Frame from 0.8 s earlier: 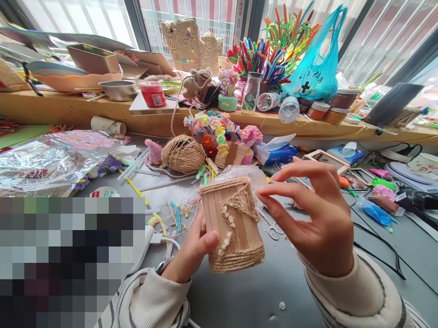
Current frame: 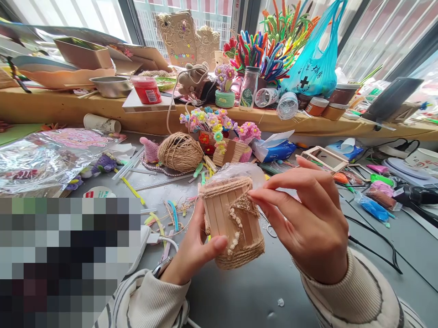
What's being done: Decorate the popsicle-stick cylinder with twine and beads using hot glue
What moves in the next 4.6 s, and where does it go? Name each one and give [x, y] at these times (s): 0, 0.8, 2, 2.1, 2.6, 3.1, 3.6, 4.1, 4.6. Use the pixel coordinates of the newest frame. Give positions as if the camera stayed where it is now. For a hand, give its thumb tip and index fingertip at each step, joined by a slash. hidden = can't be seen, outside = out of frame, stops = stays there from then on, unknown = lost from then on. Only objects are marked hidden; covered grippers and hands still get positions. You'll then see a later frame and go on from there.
twine-decorated popsicle-stick cylinder: [233, 223] [231, 224] [186, 189] [184, 189] [181, 189] [183, 190] [184, 189] [197, 196] hidden
small silver scissors: [267, 225] hidden [271, 226] [272, 230] [283, 243] [276, 244] [282, 218] [270, 210] hidden
left hand: [228, 233]/[220, 186] [227, 233]/[221, 188] [176, 195]/[189, 181] [173, 194]/[188, 181] [171, 195]/[179, 178] [173, 194]/[180, 176] [174, 195]/[182, 177] [165, 193]/[200, 178] unknown
right hand: [263, 196]/[254, 199] [260, 201]/[248, 197] [287, 233]/[283, 234] [294, 237]/[286, 239] [308, 253]/[295, 254] [300, 250]/[292, 254] [282, 228]/[290, 242] [269, 218]/[258, 233] [248, 239]/[253, 260]

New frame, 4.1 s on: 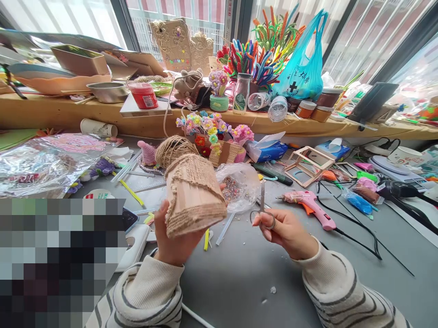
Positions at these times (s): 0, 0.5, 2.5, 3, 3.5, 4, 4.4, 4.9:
twine-decorated popsicle-stick cylinder: [194, 195] hidden [215, 227] [223, 225] [223, 226] [227, 223] [231, 224] [232, 231]
small silver scissors: [262, 206] hidden [249, 207] [273, 200] [269, 213] [273, 212] [282, 224] [283, 235]
right hand: [260, 212]/[251, 228] [242, 232]/[247, 252] [241, 209]/[253, 217] [267, 208]/[285, 212] [271, 223]/[288, 222] [278, 216]/[294, 223] [291, 224]/[303, 240] [287, 249]/[308, 258]

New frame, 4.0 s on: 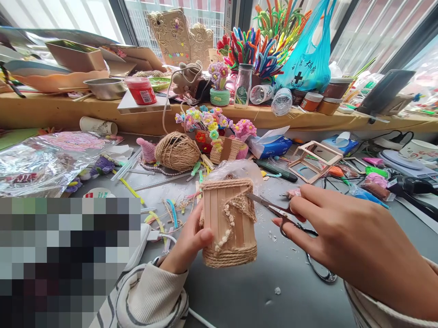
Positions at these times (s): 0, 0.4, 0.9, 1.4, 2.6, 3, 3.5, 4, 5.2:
twine-decorated popsicle-stick cylinder: [229, 223] [233, 224] [234, 231] [237, 232] [224, 231] [229, 231] [229, 229] [230, 229] [226, 229]
small silver scissors: [277, 211] [288, 224] [288, 235] [296, 244] [278, 226] [283, 230] [283, 229] [283, 229] [275, 222]
left hand: [213, 227]/[223, 194] [225, 228]/[229, 193] [221, 223]/[236, 201] [231, 227]/[235, 202] [207, 212]/[227, 210] [217, 216]/[235, 202] [215, 214]/[233, 202] [218, 218]/[233, 200] [212, 217]/[233, 202]
right hand: [283, 217]/[300, 224] [298, 225]/[310, 241] [293, 250]/[316, 260] [320, 247]/[326, 268] [298, 232]/[311, 261] [298, 242]/[314, 260] [299, 239]/[314, 260] [299, 243]/[314, 261] [291, 226]/[307, 254]

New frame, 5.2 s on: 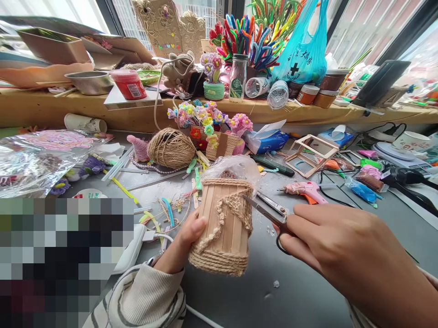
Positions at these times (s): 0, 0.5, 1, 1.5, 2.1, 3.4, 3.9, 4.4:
small silver scissors: [272, 218] [276, 223] [275, 220] [278, 228] [277, 227] [274, 224] [271, 220] [267, 219]
left hand: [208, 216]/[229, 199] [211, 219]/[228, 199] [212, 217]/[228, 197] [217, 222]/[232, 200] [221, 224]/[233, 197] [216, 223]/[228, 199] [213, 220]/[229, 198] [206, 220]/[229, 209]
right hand: [289, 222]/[305, 249] [293, 225]/[307, 250] [291, 227]/[307, 248] [293, 237]/[307, 256] [302, 231]/[309, 258] [298, 225]/[306, 255] [287, 221]/[301, 251] [273, 222]/[291, 244]

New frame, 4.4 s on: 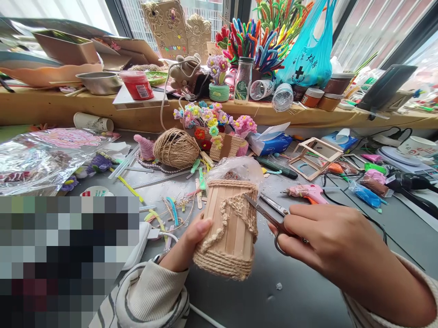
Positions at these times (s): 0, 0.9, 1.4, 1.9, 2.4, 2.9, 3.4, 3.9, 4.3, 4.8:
twine-decorated popsicle-stick cylinder: [227, 229] [230, 229] [232, 228] [234, 232] [232, 230] [226, 226] [228, 213] stops
small silver scissors: [272, 220] [279, 220] [281, 223] [285, 228] [281, 224] [270, 216] stops
left hand: [211, 219]/[234, 209] [216, 221]/[232, 199] [221, 223]/[235, 195] [224, 225]/[239, 205] [223, 220]/[237, 200] [212, 211]/[232, 204] [223, 224]/[218, 190] stops
right hand: [279, 223]/[296, 245] [290, 226]/[308, 244] [293, 233]/[314, 252] [303, 233]/[321, 263] [297, 229]/[316, 258] [278, 222]/[296, 241] [271, 225]/[298, 236] stops

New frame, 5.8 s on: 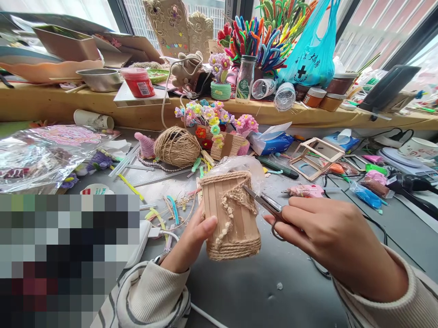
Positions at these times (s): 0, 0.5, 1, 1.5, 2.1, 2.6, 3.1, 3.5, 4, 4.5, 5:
twine-decorated popsicle-stick cylinder: [230, 216] [235, 219] [236, 220] [237, 220] [237, 221] [236, 220] [235, 221] [235, 224] [234, 226] stops
small silver scissors: [268, 208] [300, 181] [262, 206] [258, 212] [262, 205] [270, 195] [275, 190] [278, 187] [281, 183] [285, 178] [312, 167]
left hand: [219, 211]/[228, 189] [225, 211]/[229, 186] [229, 214]/[232, 186] [233, 219]/[230, 186] [236, 219]/[230, 187] [233, 215]/[232, 190] [230, 212]/[235, 191] [228, 210]/[238, 191] [226, 210]/[237, 193] [225, 209]/[241, 199] [219, 209]/[238, 203]
right hand: [276, 215]/[292, 233] [277, 193]/[296, 213] [275, 198]/[263, 198] [271, 201]/[264, 201] [274, 199]/[264, 203] [269, 199]/[262, 199] [262, 197]/[262, 201] [261, 198]/[265, 204] [259, 197]/[261, 202] [260, 196]/[262, 201] [277, 190]/[283, 197]

